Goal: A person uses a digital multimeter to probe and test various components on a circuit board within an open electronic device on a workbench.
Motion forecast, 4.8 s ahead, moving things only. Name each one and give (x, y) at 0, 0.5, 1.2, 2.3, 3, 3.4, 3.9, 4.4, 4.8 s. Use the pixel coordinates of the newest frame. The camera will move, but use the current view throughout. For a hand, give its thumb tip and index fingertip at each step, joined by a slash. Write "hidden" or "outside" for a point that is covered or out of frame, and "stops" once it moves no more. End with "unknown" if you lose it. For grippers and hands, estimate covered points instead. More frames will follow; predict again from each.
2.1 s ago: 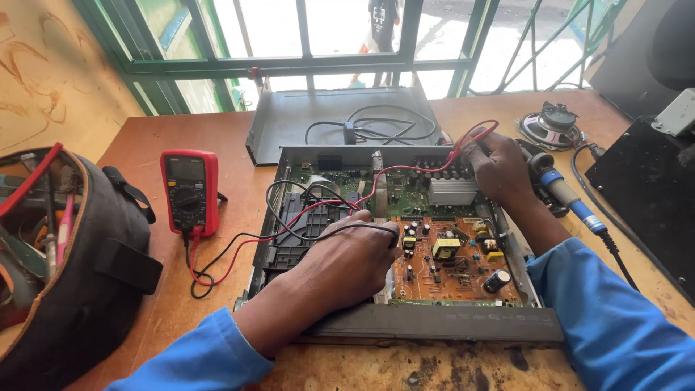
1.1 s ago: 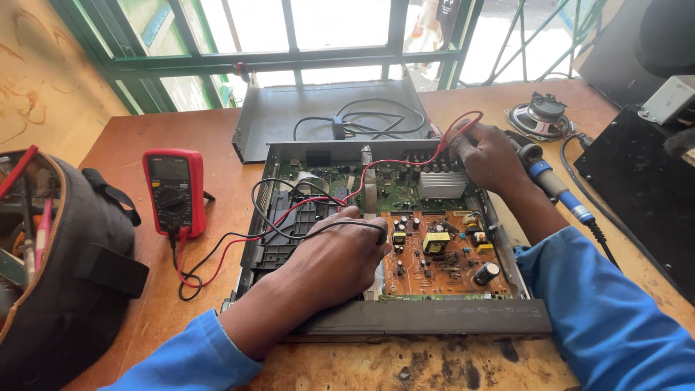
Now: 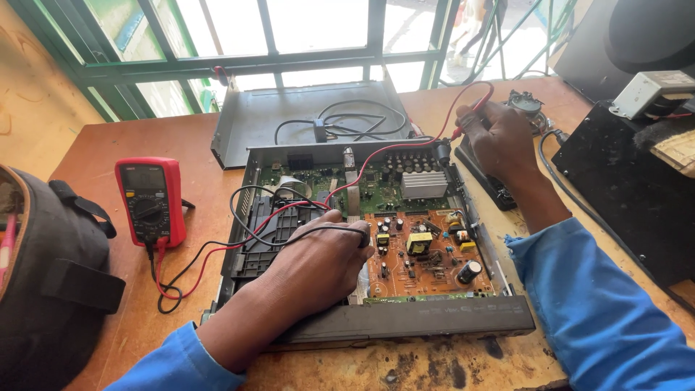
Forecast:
red test probe: (465, 124) (462, 126) (459, 126) (433, 138) (406, 194) (417, 194) (425, 191) stops
black test probe: (363, 239) (364, 239) (363, 241) (363, 237) (366, 228) (385, 227) (390, 220) (398, 215) (405, 216)
left hand: (369, 252)/(359, 253) (369, 252)/(358, 253) (370, 251)/(361, 253) (368, 250)/(357, 251) (383, 233)/(383, 232) (400, 235)/(397, 230) (393, 235)/(393, 231) (397, 231)/(386, 233) (407, 229)/(396, 229)
right hand: (460, 104)/(462, 130) (452, 117)/(459, 133) (448, 118)/(458, 130) (419, 131)/(435, 132) (390, 208)/(398, 206) (405, 209)/(407, 210) (405, 209)/(403, 218) (403, 206)/(399, 210) (408, 202)/(404, 211)

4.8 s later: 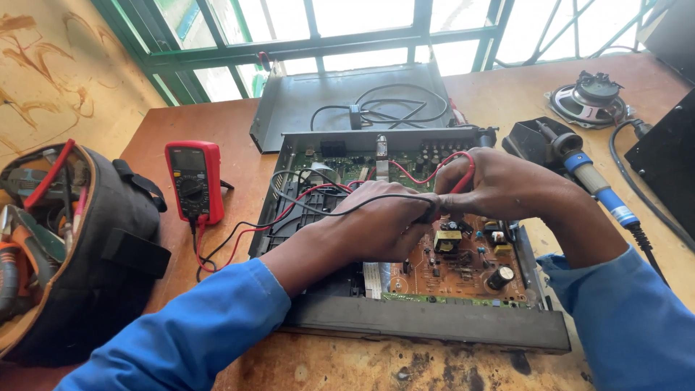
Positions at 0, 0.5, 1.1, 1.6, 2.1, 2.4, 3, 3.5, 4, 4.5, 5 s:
left hand: (429, 228)/(417, 227) (414, 230)/(418, 222) (417, 227)/(421, 221) (410, 228)/(418, 217) (410, 229)/(422, 220) (427, 226)/(421, 213) (425, 224)/(419, 212) (413, 223)/(415, 217) (413, 225)/(418, 217) (426, 226)/(418, 212) (427, 225)/(419, 217)
right hand: (432, 199)/(428, 209) (420, 197)/(446, 218) (424, 196)/(447, 214) (424, 197)/(440, 214) (429, 202)/(442, 203) (425, 190)/(434, 212) (426, 192)/(430, 214) (430, 200)/(434, 207) (427, 194)/(441, 213) (429, 191)/(431, 214) (429, 193)/(428, 216)

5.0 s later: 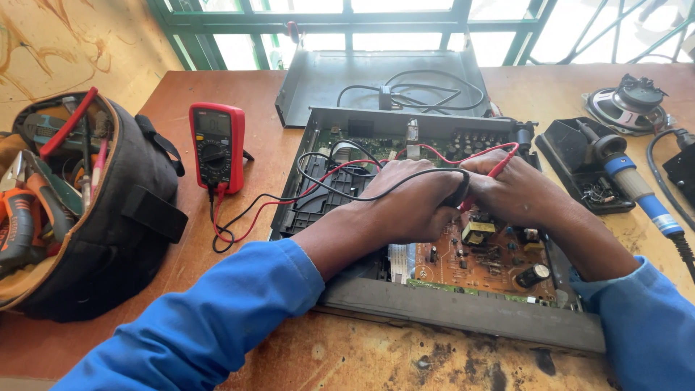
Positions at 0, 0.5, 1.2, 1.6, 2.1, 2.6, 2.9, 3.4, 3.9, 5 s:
red digital multimeter: (217, 148) (217, 148) (217, 148) (217, 148) (217, 148) (222, 150) (258, 140) (255, 147) stops
red test probe: (491, 176) (491, 177) (502, 166) (422, 113) (250, 108) (253, 102) (279, 92) (359, 18) (519, 174) (495, 191)
black test probe: (458, 192) (457, 195) (456, 192) (463, 183) hidden hidden hidden (455, 182) (451, 185) (451, 177)
left hand: (460, 212)/(451, 203) (446, 218)/(457, 205) (442, 216)/(443, 203) (449, 208)/(455, 202) (451, 202)/(449, 192) (444, 208)/(445, 197) (431, 210)/(431, 197) (454, 214)/(452, 194) (455, 210)/(446, 208) (461, 205)/(447, 202)
right hand: (461, 181)/(457, 205) (463, 190)/(470, 205) (470, 152)/(462, 163) (381, 107)/(374, 124) (208, 136)/(227, 126) (245, 142)/(240, 130) (258, 115)/(242, 101) (342, 19)/(311, 26) (502, 170)/(489, 201) (467, 207)/(465, 216)

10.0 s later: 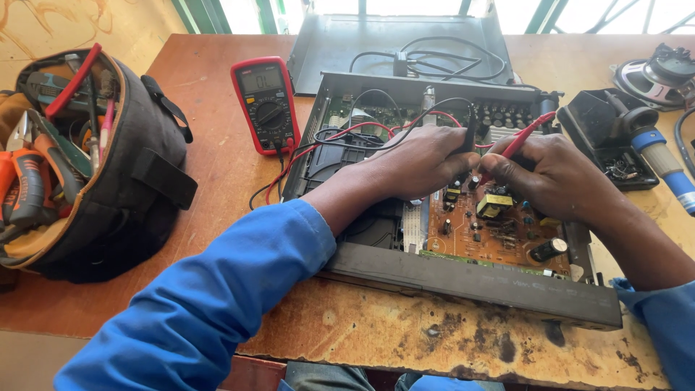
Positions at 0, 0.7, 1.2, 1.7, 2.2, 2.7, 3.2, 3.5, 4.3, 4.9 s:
red test probe: (509, 151) (507, 156) (503, 158) (512, 146) (530, 134) (519, 139) (517, 142) (516, 141) (511, 153) (512, 155)
right hand: (485, 162)/(479, 173) (482, 174)/(478, 173) (480, 175)/(478, 168) (496, 145)/(488, 169) (511, 126)/(505, 150) (497, 138)/(492, 153) (495, 142)/(492, 160) (495, 140)/(489, 161) (491, 155)/(484, 173) (490, 158)/(481, 177)

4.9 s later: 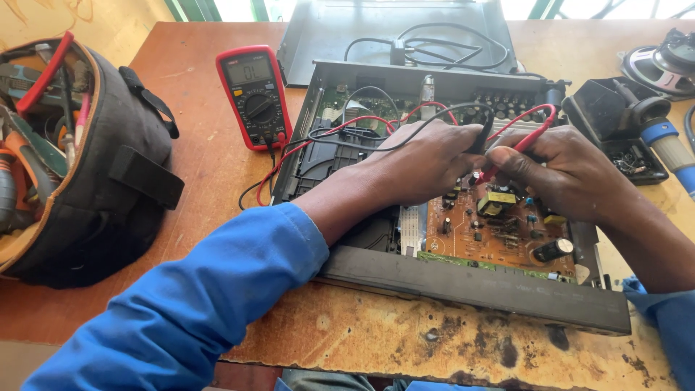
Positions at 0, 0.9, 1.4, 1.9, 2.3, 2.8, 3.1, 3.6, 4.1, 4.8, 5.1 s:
red test probe: (516, 150) (515, 149) (515, 149) (514, 150) (513, 147) (540, 127) (536, 128) (527, 134) (537, 125) (530, 132) (550, 119)
black test probe: (482, 136) (476, 132) (477, 132) (477, 131) (476, 131) (476, 123) (476, 141) (473, 141) (477, 140) stops
left hand: (484, 158)/(464, 156) (484, 155)/(465, 158) (483, 156)/(473, 155) (483, 154)/(465, 156) (486, 156)/(465, 159) (488, 148)/(469, 152) (491, 160)/(487, 161) (487, 159)/(484, 161) (491, 162)/(485, 163) (491, 159)/(489, 167) (495, 159)/(484, 175)
right hand: (493, 153)/(482, 173) (490, 155)/(490, 177) (490, 157)/(485, 173) (490, 156)/(485, 173) (487, 157)/(486, 168) (515, 125)/(513, 129) (512, 125)/(507, 133) (503, 133)/(498, 146) (512, 124)/(512, 153) (506, 131)/(498, 140) (526, 115)/(524, 142)

